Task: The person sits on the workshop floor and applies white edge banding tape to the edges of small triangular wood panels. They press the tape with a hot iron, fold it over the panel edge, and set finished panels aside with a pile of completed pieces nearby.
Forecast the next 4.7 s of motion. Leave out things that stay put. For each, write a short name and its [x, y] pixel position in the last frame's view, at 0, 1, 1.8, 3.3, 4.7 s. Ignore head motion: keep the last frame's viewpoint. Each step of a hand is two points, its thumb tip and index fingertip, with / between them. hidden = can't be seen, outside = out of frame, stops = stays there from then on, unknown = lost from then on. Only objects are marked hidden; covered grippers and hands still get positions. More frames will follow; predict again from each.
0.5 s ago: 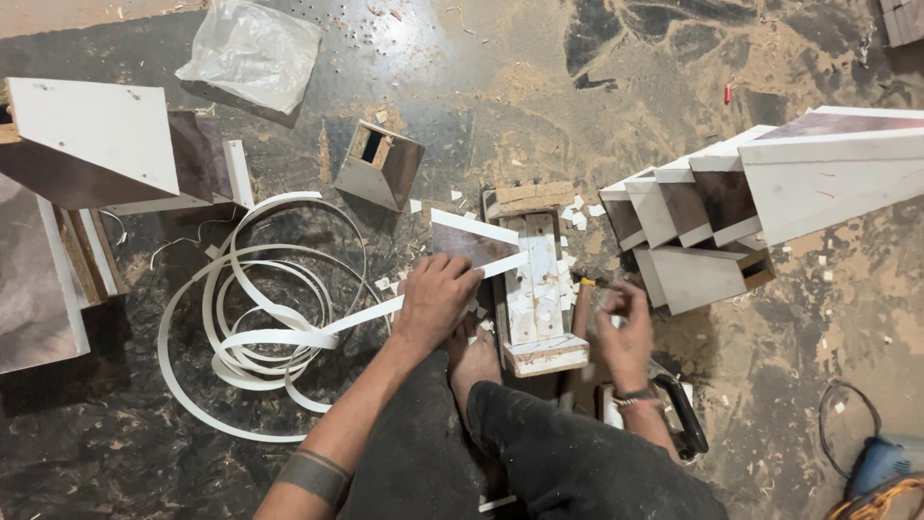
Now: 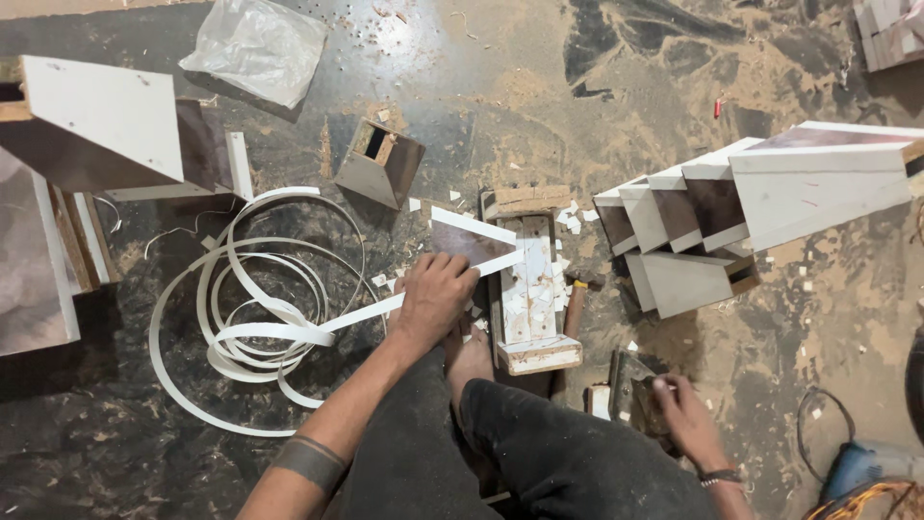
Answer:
black-handled clothes iron: [644, 397] [545, 294] [473, 302] [461, 308] [468, 303]
left hand: [470, 283]/[470, 276] [461, 283]/[473, 274] [434, 292]/[430, 282] [429, 295]/[423, 280] [362, 250]/[375, 234]
right hand: [662, 379]/[670, 377] [543, 267]/[557, 265] [467, 263]/[490, 263] [456, 264]/[479, 265] [455, 266]/[478, 264]

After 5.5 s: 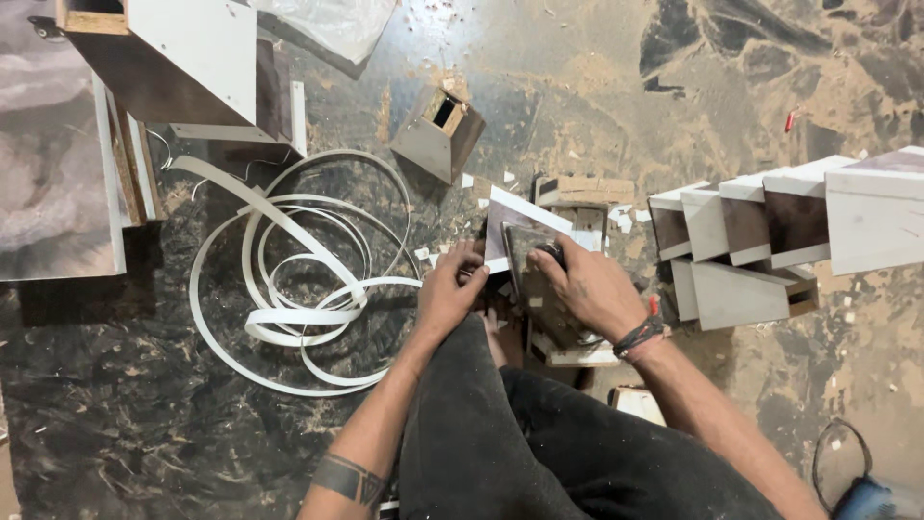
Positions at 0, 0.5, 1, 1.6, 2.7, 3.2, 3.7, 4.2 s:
black-handled clothes iron: [549, 286] [629, 284] [676, 396] [707, 397] [707, 397] [707, 397] [707, 397] hidden
right hand: [537, 256]/[558, 250] [613, 272]/[628, 272] [671, 373]/[680, 371] [564, 270]/[567, 223] [483, 213]/[484, 175] [586, 161]/[601, 136] [560, 229]/[559, 232] [565, 229]/[560, 232]

